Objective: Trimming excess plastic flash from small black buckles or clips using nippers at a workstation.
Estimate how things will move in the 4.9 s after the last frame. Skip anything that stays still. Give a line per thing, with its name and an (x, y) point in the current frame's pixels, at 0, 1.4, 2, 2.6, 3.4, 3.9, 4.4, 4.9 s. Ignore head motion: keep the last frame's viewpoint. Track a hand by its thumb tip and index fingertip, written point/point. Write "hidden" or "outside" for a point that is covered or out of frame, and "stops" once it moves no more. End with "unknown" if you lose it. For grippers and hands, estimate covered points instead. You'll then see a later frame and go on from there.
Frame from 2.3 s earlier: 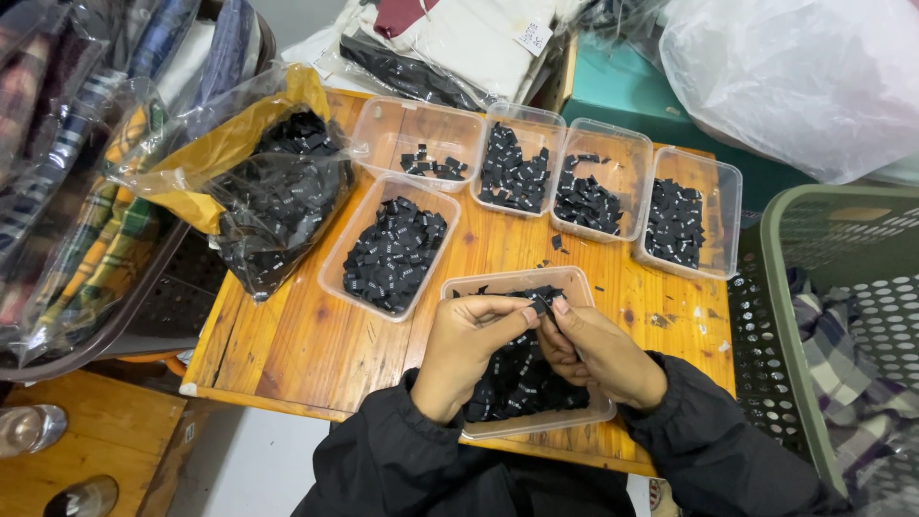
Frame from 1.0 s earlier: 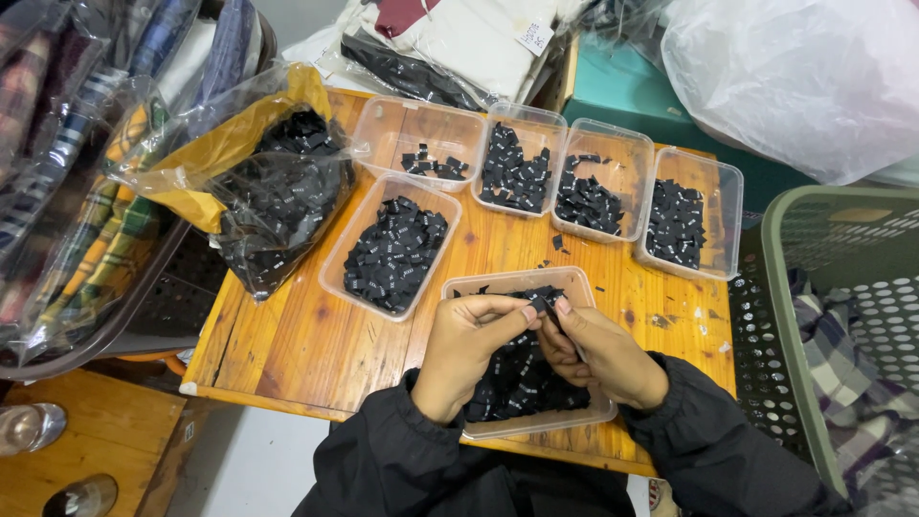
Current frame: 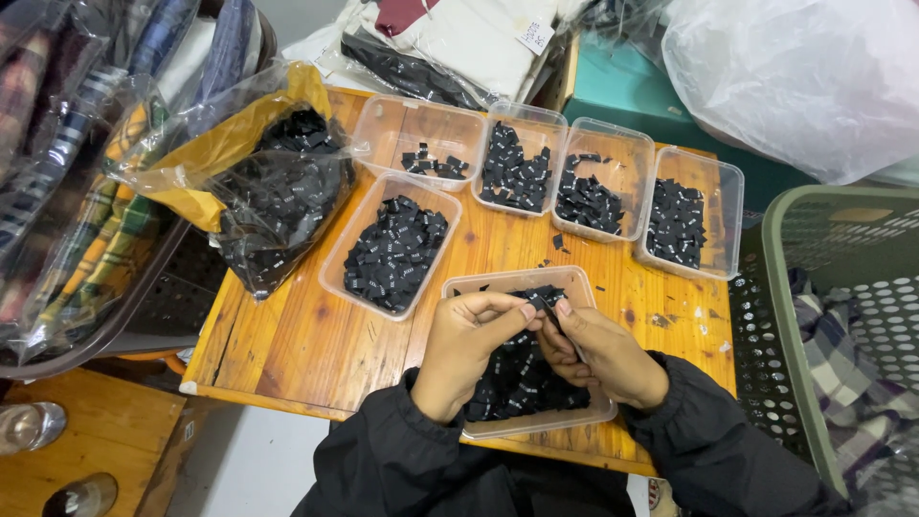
black thread nippers: (561, 327) (561, 327) (589, 300) (580, 326) (564, 328) (561, 327) (580, 302) (600, 294)
right hand: (555, 293)/(566, 350) (557, 290)/(564, 348) (557, 306)/(554, 318) (577, 292)/(546, 333) (557, 291)/(556, 347) (554, 291)/(560, 347) (560, 302)/(540, 320) (560, 302)/(555, 300)

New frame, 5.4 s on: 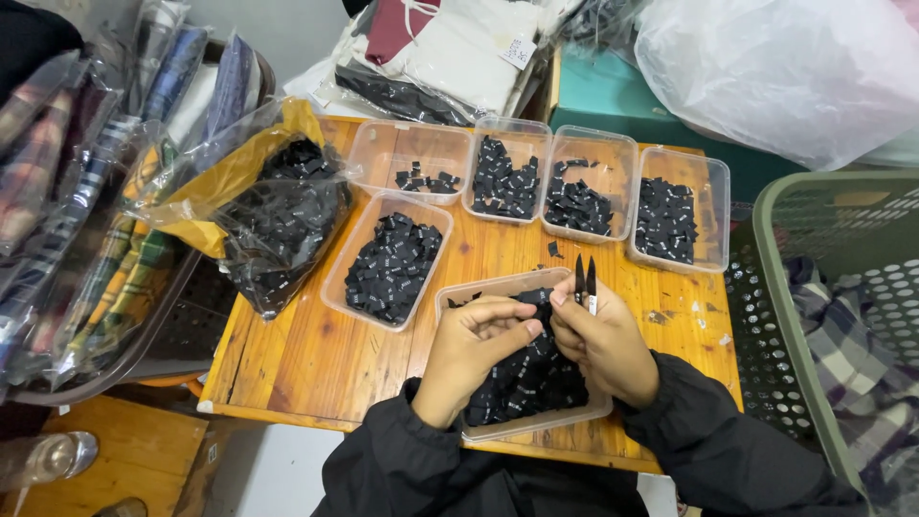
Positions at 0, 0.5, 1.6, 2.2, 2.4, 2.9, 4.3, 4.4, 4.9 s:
black thread nippers: (587, 287) (573, 298) (572, 299) (571, 298) (570, 297) (542, 328) stops
small black tag piece: (543, 309) (533, 311) (536, 315) (531, 316) (531, 315) (519, 313) stops
left hand: (540, 328)/(534, 307) (531, 311)/(529, 301) (531, 317)/(520, 292) (535, 320)/(529, 304) (534, 316)/(531, 306) (522, 319)/(517, 313) stops
right hand: (555, 297)/(552, 299) (539, 312)/(537, 309) (538, 317)/(536, 309) (538, 316)/(535, 312) (541, 306)/(536, 305) (540, 301)/(537, 359) (531, 301)/(548, 354) stops

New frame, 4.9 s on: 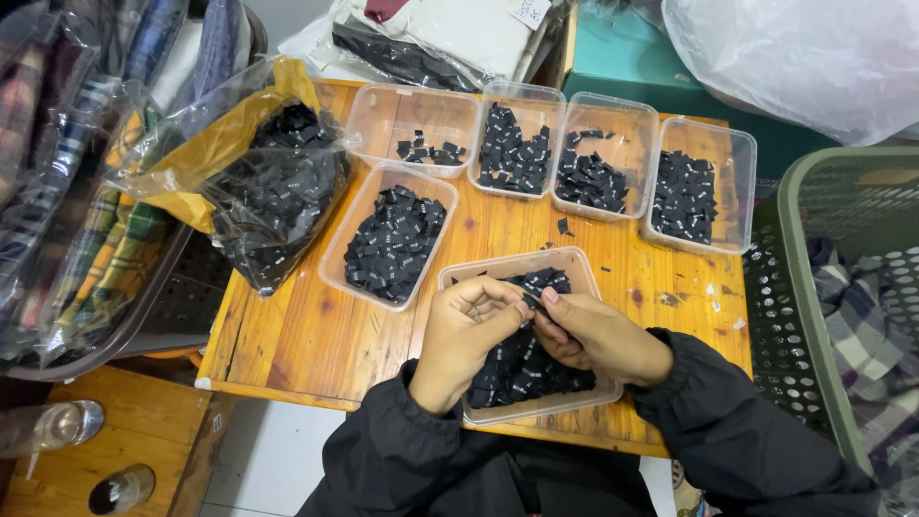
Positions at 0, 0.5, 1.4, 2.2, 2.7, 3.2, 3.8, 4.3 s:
black thread nippers: (547, 312) (546, 313) (582, 281) (632, 213) (569, 156) (575, 263) (564, 277) (556, 294)
small black tag piece: (528, 302) (528, 303) (537, 298) (568, 228) hidden hidden hidden hidden
left hand: (530, 305)/(526, 302) (531, 307)/(525, 300) (531, 299)/(540, 301) (555, 329)/(563, 317) (528, 327)/(524, 335) (517, 295)/(528, 288) (517, 308)/(531, 298) (527, 303)/(526, 290)
right hand: (542, 283)/(557, 338) (543, 283)/(559, 340) (546, 295)/(542, 289) (560, 224)/(563, 218) (536, 161)/(545, 173) (539, 286)/(530, 273) (533, 287)/(540, 302) (532, 300)/(530, 301)

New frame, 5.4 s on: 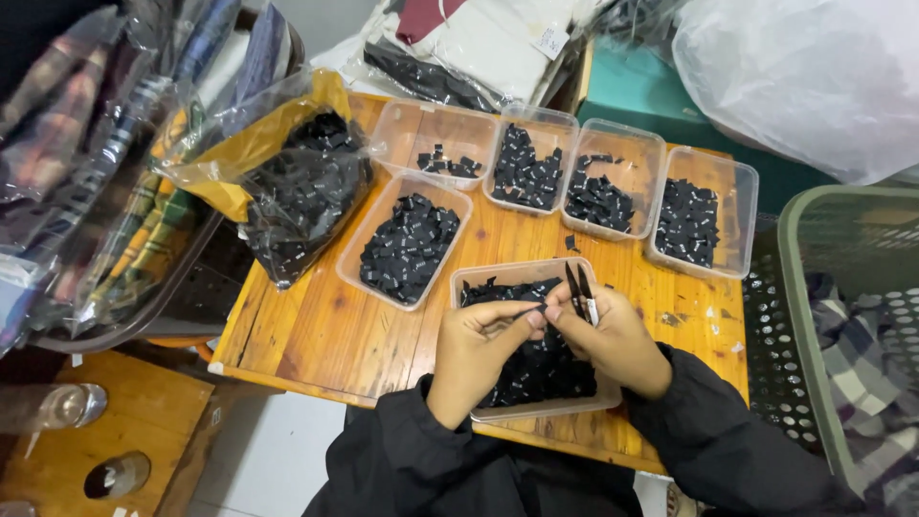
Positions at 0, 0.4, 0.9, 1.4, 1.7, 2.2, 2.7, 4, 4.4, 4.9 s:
black thread nippers: (583, 296) (565, 326) (556, 315) (554, 315) (552, 315) (553, 316) (554, 314) (553, 314) (581, 286) (591, 282)
small black tag piece: (543, 309) (533, 290) (529, 287) (529, 288) (528, 288) (529, 288) (531, 287) (533, 287) (530, 293) (539, 298)
left hand: (544, 313)/(543, 301) (531, 290)/(530, 282) (532, 286)/(533, 278) (537, 288)/(534, 281) (536, 289)/(535, 280) (535, 289)/(533, 280) (539, 292)/(540, 287) (537, 292)/(538, 286) (525, 292)/(540, 286) (545, 306)/(541, 293)
right hand: (548, 311)/(545, 309) (564, 300)/(539, 336) (556, 287)/(545, 336) (551, 281)/(548, 334) (551, 281)/(549, 335) (550, 283)/(552, 334) (551, 278)/(550, 332) (552, 280)/(551, 333) (582, 276)/(561, 311) (551, 291)/(549, 290)

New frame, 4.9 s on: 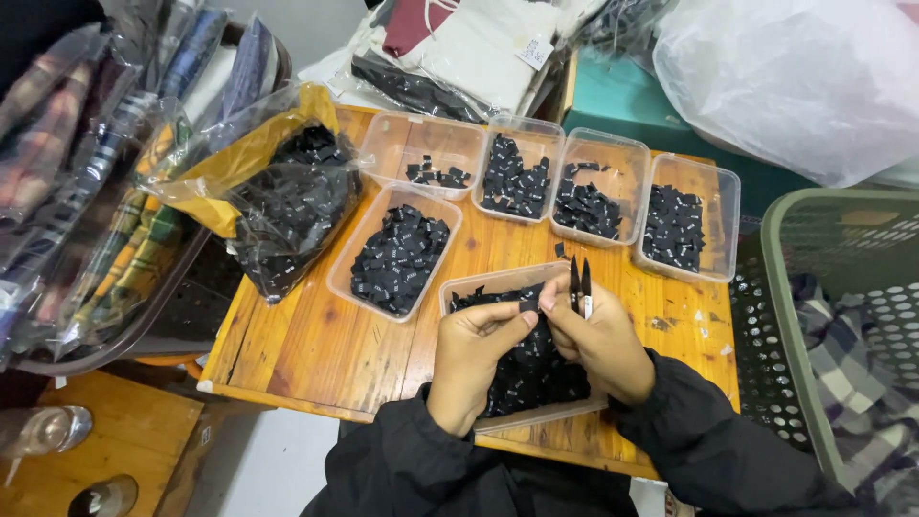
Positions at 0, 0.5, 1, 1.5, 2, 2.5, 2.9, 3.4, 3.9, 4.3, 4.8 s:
black thread nippers: (582, 289) (574, 290) (579, 291) (582, 287) (544, 325) (540, 326) stops
left hand: (536, 313)/(532, 301) (528, 308)/(526, 299) (550, 319)/(543, 306) (527, 310)/(526, 301) (516, 309)/(515, 310) (525, 314)/(517, 316) stops
right hand: (542, 299)/(540, 297) (545, 311)/(543, 305) (539, 305)/(536, 305) (547, 300)/(544, 300) (539, 301)/(536, 350) (535, 299)/(540, 353) (531, 295)/(544, 349) stops

